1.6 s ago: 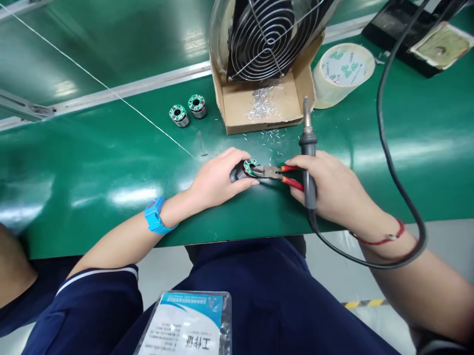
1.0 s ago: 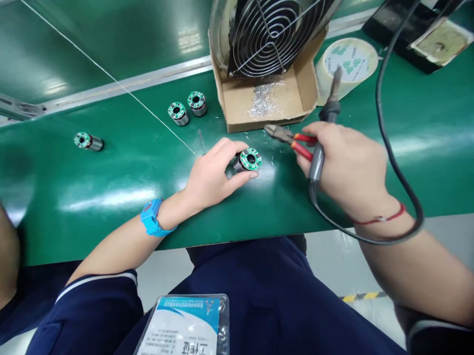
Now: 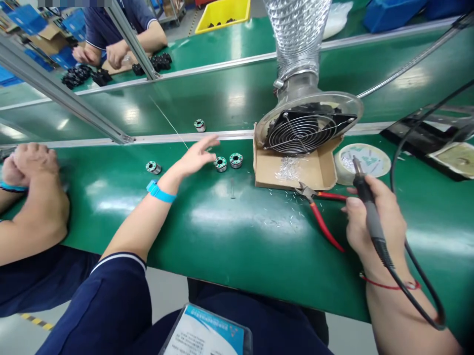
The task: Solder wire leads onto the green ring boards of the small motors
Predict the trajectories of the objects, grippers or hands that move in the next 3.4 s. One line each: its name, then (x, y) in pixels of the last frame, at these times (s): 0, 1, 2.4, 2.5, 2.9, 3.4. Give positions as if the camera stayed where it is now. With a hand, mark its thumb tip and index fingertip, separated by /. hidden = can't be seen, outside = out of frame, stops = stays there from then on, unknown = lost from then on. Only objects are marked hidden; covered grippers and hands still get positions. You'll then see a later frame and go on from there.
soldering iron: (368, 205) (326, 237) (314, 238) (306, 237) (302, 238) (320, 242)
solder wire: (169, 121) (197, 151) (187, 153) (189, 147) (202, 141) (199, 147)
small motor with green ring board: (220, 164) (278, 242) (265, 227) (265, 227) (266, 220) (274, 216)
left hand: (214, 155)/(217, 135) (294, 270)/(286, 236) (279, 242)/(270, 225) (274, 231)/(266, 222) (262, 217)/(269, 210) (251, 211)/(257, 203)
right hand: (342, 199)/(360, 173) (285, 229)/(285, 199) (282, 233)/(289, 209) (277, 233)/(282, 211) (270, 226)/(279, 204) (290, 227)/(285, 205)

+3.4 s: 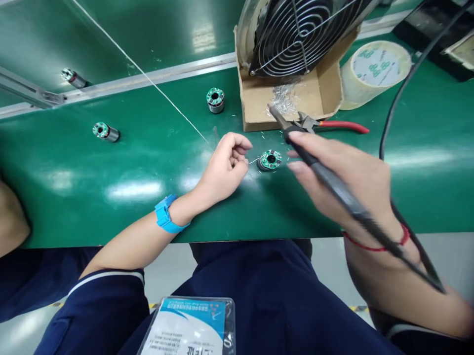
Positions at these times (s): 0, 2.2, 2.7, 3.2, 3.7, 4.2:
soldering iron: (326, 176) hidden hidden hidden (371, 131) (346, 147)
red-handled wire cutters: (322, 125) (322, 125) (322, 125) (322, 125) (323, 141) (304, 170)
solder wire: (152, 82) (177, 109) (185, 114) (180, 113) (181, 114) (186, 116)
left hand: (241, 164)/(247, 151) (264, 171)/(277, 152) (263, 168)/(278, 152) (267, 169)/(271, 150) (273, 170)/(269, 156) (274, 176)/(269, 160)

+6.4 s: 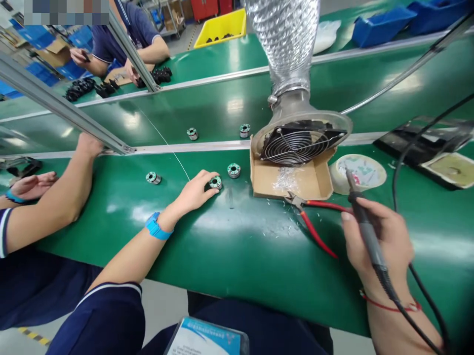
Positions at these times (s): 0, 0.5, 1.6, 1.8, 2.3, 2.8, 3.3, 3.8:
soldering iron: (366, 227) (364, 226) (337, 253) (333, 251) (312, 248) (302, 250) (276, 229) (302, 243)
solder wire: (167, 144) (168, 129) (183, 168) (186, 171) (189, 178) (197, 156) (180, 164) (195, 164)
small motor with green ring board: (215, 183) (227, 191) stops
small motor with green ring board: (244, 130) (244, 130) (286, 255) (285, 256) (285, 255) (268, 232) (264, 227) (262, 233)
left hand: (217, 190)/(220, 177) (224, 140)/(221, 132) (278, 264)/(289, 239) (280, 266)/(290, 246) (279, 266)/(287, 242) (267, 234)/(268, 223) (252, 231)/(256, 198) (256, 230)/(262, 224)
right hand: (339, 216)/(352, 199) (342, 218)/(351, 200) (291, 241)/(293, 210) (287, 239)/(287, 210) (283, 238)/(278, 217) (273, 240)/(275, 216) (271, 229)/(265, 215) (277, 233)/(282, 216)

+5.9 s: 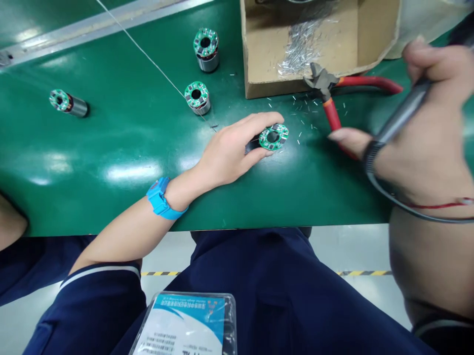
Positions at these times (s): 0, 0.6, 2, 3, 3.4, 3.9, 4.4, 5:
soldering iron: hidden (391, 103) hidden (385, 135) (363, 137) (329, 160) (302, 140) (379, 154)
red-handled wire cutters: (337, 94) (314, 145) (329, 108) stops
solder wire: (156, 65) (148, 69) outside (70, 20) (77, 26) outside (88, 38) (156, 44)
small motor with green ring board: (198, 98) (198, 98) (198, 98) (285, 163) (284, 161) (266, 143) (271, 134) (271, 130)
small motor with green ring board: (271, 138) (266, 140) outside outside outside hidden hidden hidden
left hand: (262, 150)/(282, 126) (274, 153)/(271, 127) (194, 101)/(189, 75) (289, 188)/(292, 153) (288, 182)/(293, 148) (263, 142)/(264, 131) (231, 139)/(243, 135) (240, 138)/(262, 120)

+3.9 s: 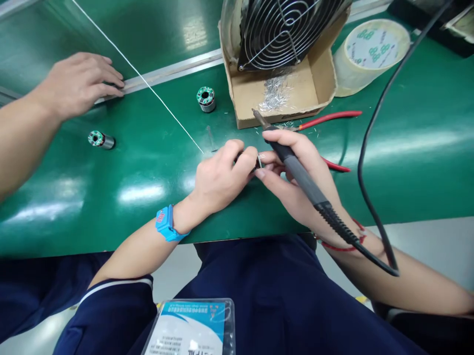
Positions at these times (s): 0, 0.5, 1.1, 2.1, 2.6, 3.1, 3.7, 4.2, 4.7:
soldering iron: (300, 175) (283, 160) (335, 169) (329, 169) (347, 148) (361, 132) (339, 134) (321, 153) (305, 147)
red-handled wire cutters: (311, 130) (311, 130) (311, 130) (311, 130) (311, 130) (311, 130) (290, 178) (295, 178) (283, 167)
solder wire: (144, 81) (132, 105) (174, 102) (171, 116) (178, 119) (174, 116) (172, 121) (151, 110) (152, 111)
small motor with green ring board: (256, 164) (260, 156) (260, 153) (259, 153) (259, 153) (258, 155) (254, 161) (241, 154) (247, 164)
left hand: (254, 162)/(253, 154) (230, 160)/(239, 157) (237, 159)/(252, 146) (253, 161)/(260, 140) (258, 160)/(261, 146) (256, 164)/(267, 145) (262, 167)/(262, 152) (244, 162)/(245, 145) (254, 173)/(252, 153)
right hand: (256, 171)/(261, 137) (271, 157)/(256, 141) (320, 165)/(314, 155) (320, 163)/(313, 152) unknown

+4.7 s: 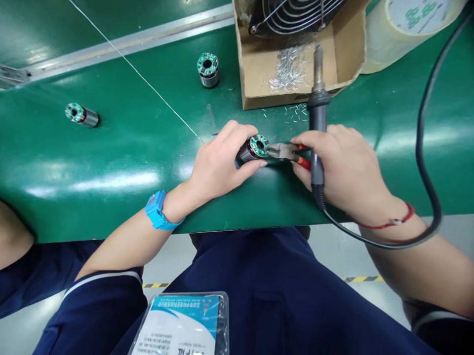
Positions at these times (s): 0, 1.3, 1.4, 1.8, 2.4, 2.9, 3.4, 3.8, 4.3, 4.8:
soldering iron: (318, 133) (385, 106) (386, 106) (387, 101) (424, 116) (362, 121) (353, 137) (342, 137) (286, 127) (310, 136)
red-handled wire cutters: (295, 154) (394, 63) stops
solder wire: (141, 77) outside outside outside (45, 18) outside (72, 26) (83, 22) (93, 40) (85, 34)
small motor with green ring board: (254, 148) hidden hidden outside stops
small motor with green ring board: hidden outside outside (189, 5) (214, 125) (273, 162) (270, 166) (270, 168) (260, 144) (262, 140)
left hand: (258, 161)/(258, 138) outside outside (201, 14)/outside (219, 142)/(220, 114) (289, 187)/(270, 157) (290, 188)/(278, 160) (304, 189)/(278, 156) (242, 157)/(249, 128) (244, 150)/(251, 144)
right hand: (293, 159)/(290, 144) (364, 86)/(376, 65) (363, 86)/(375, 70) (363, 89)/(372, 72) (364, 115)/(395, 51) (291, 141)/(299, 84) (283, 146)/(287, 92) (280, 145)/(278, 107) (258, 153)/(258, 119) (272, 143)/(270, 114)

